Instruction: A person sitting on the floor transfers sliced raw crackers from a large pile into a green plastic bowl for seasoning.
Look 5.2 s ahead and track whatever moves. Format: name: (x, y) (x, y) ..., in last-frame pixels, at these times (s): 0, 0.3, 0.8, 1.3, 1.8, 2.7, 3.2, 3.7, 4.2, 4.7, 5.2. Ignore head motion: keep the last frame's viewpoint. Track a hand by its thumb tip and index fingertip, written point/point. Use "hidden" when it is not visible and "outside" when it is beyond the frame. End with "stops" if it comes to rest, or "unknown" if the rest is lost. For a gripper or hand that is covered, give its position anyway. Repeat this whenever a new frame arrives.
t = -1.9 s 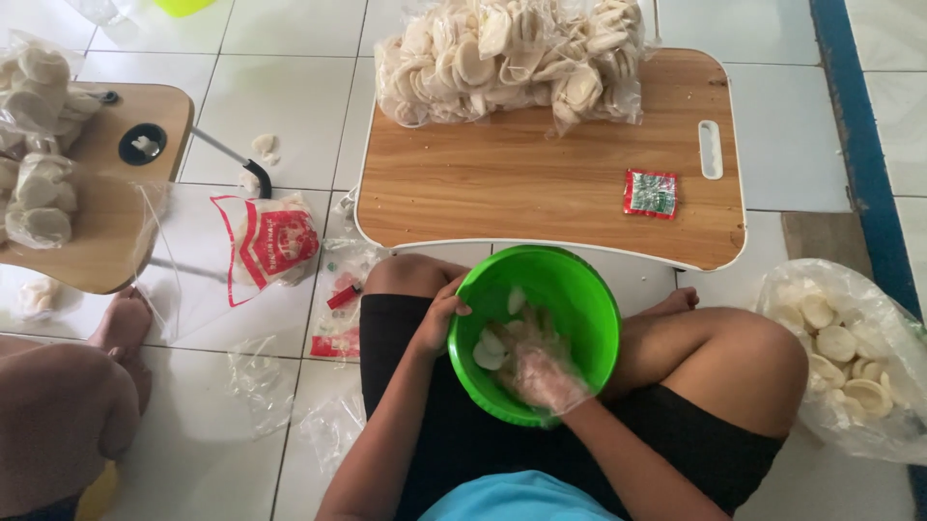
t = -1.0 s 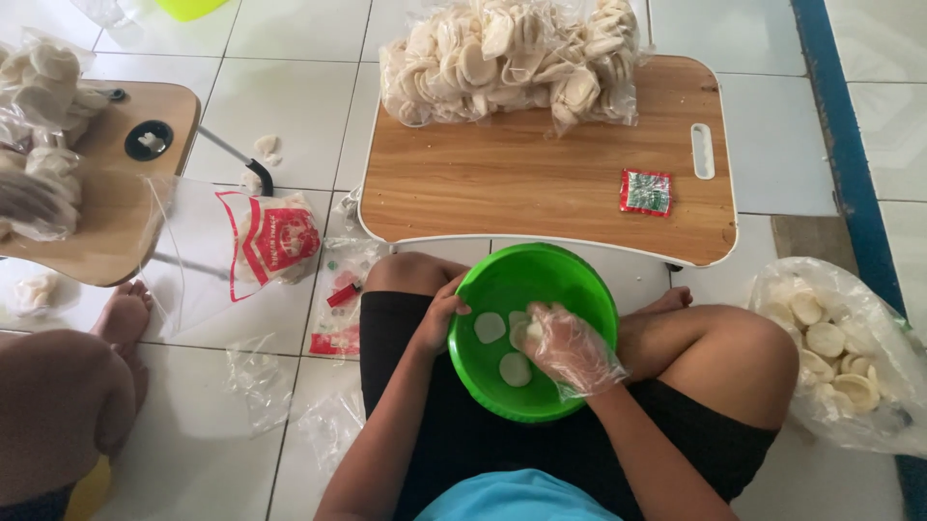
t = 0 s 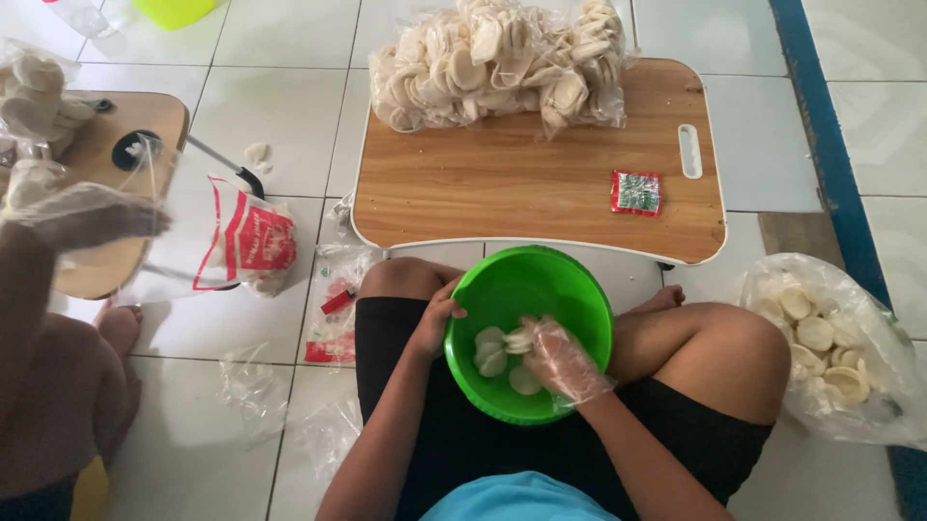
handful of white cracker slices: (507, 355) (486, 332) (501, 351) (490, 333) (500, 356) (501, 332) (488, 348) (511, 340) (513, 341) (503, 342) (511, 341)
right hand: (519, 345)/(520, 323) (474, 351)/(483, 309) (514, 379)/(514, 339) (476, 353)/(499, 317) (510, 369)/(517, 345) (518, 352)/(501, 318) (512, 358)/(489, 324) (523, 365)/(512, 330) (524, 334)/(509, 326) (513, 353)/(520, 329) (510, 353)/(505, 304)

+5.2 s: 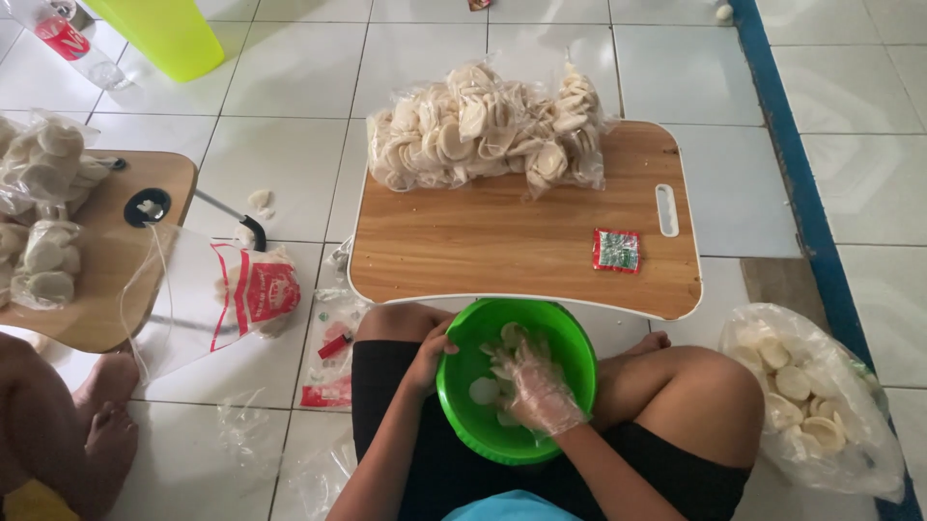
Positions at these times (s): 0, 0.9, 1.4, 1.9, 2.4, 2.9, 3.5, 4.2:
handful of white cracker slices: (500, 384) (494, 388) (501, 376) (482, 372) (500, 390) (492, 385) (507, 396) (492, 373)
right hand: (499, 396)/(494, 347) (496, 412)/(491, 351) (526, 378)/(508, 360) (482, 383)/(480, 343) (505, 409)/(496, 364) (490, 370)/(490, 343) (497, 365)/(494, 341) (495, 355)/(496, 344)

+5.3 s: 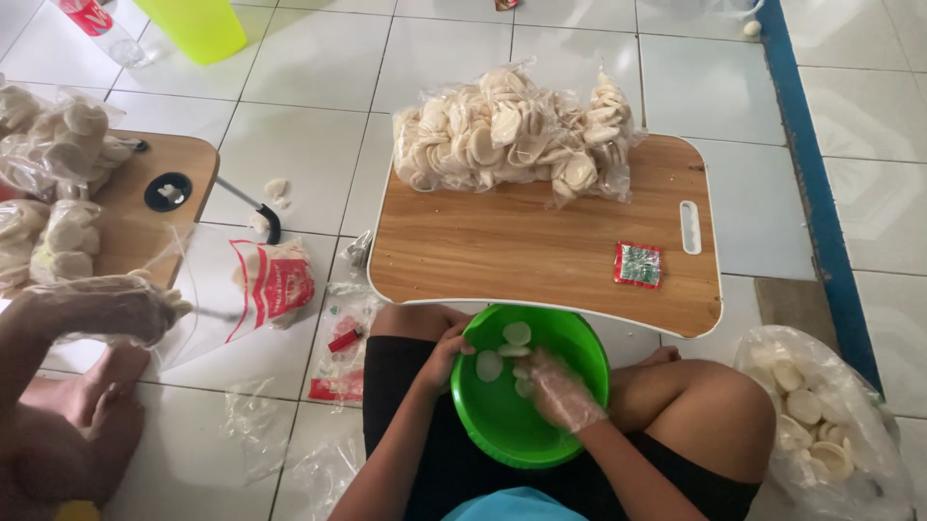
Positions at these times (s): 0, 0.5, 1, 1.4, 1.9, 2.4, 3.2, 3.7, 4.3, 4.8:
handful of white cracker slices: (510, 357) (495, 378) (500, 380) (506, 376) (500, 376) (500, 386) (488, 373) (513, 413) (508, 393) (514, 371)
right hand: (524, 389)/(511, 359) (509, 399)/(494, 360) (530, 408)/(513, 364) (537, 377)/(536, 363) (525, 383)/(503, 357) (513, 422)/(513, 358) (488, 385)/(488, 354) (532, 405)/(522, 384) (502, 380)/(502, 363) (507, 414)/(503, 368)

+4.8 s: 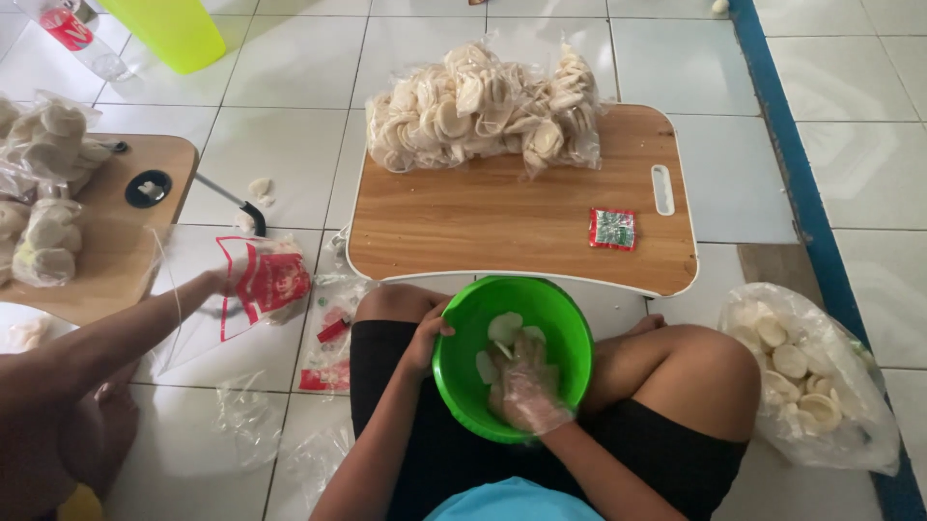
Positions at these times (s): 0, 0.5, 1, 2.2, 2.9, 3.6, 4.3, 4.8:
handful of white cracker slices: (504, 347) (500, 367) (515, 371) (506, 366) (508, 375) (512, 382) (501, 392) (498, 375)
right hand: (498, 390)/(493, 345) (503, 353)/(484, 334) (516, 346)/(514, 331) (513, 388)/(522, 342) (512, 339)/(509, 333) (515, 347)/(512, 326) (509, 378)/(500, 343) (518, 363)/(510, 332)

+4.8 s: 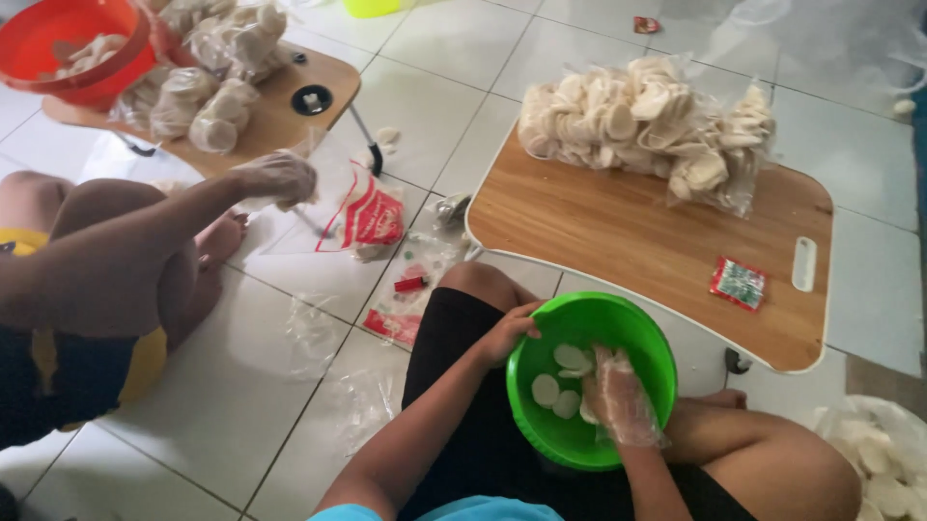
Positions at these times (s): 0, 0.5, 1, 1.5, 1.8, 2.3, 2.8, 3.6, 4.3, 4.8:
handful of white cracker slices: (568, 385) (566, 367) (578, 365) (573, 357) stops
left hand: (533, 332)/(559, 305) (534, 332)/(562, 307) (539, 325)/(563, 309) (540, 312)/(558, 291) stops
right hand: (592, 381)/(594, 348) (588, 392)/(581, 367) (594, 412)/(571, 345) (588, 378)/(566, 350) (593, 397)/(565, 353) (591, 398)/(569, 355) (576, 360)/(575, 339) (587, 393)/(571, 348) (588, 392)/(569, 347) (589, 387)/(577, 344)

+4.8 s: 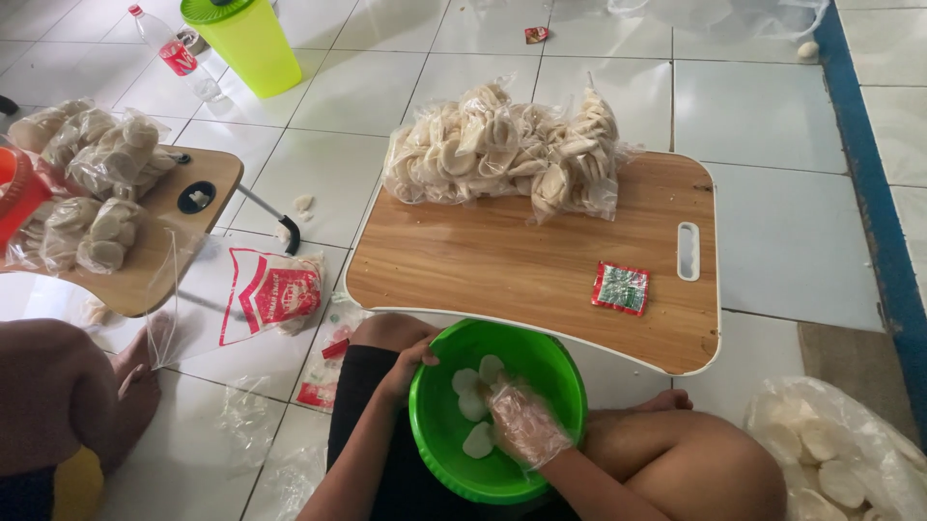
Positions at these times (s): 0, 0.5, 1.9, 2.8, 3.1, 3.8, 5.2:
handful of white cracker slices: (477, 398) (494, 391) (491, 440) (485, 421) (499, 427) (485, 437) (493, 427)
left hand: (432, 358)/(454, 339) (436, 362)/(461, 336) (425, 376)/(459, 338) stops
right hand: (495, 426)/(476, 384) (477, 409)/(457, 387) (502, 428)/(505, 386) (507, 471)/(507, 427) (528, 409)/(529, 405) (494, 406)/(494, 376) (492, 413)/(492, 354)

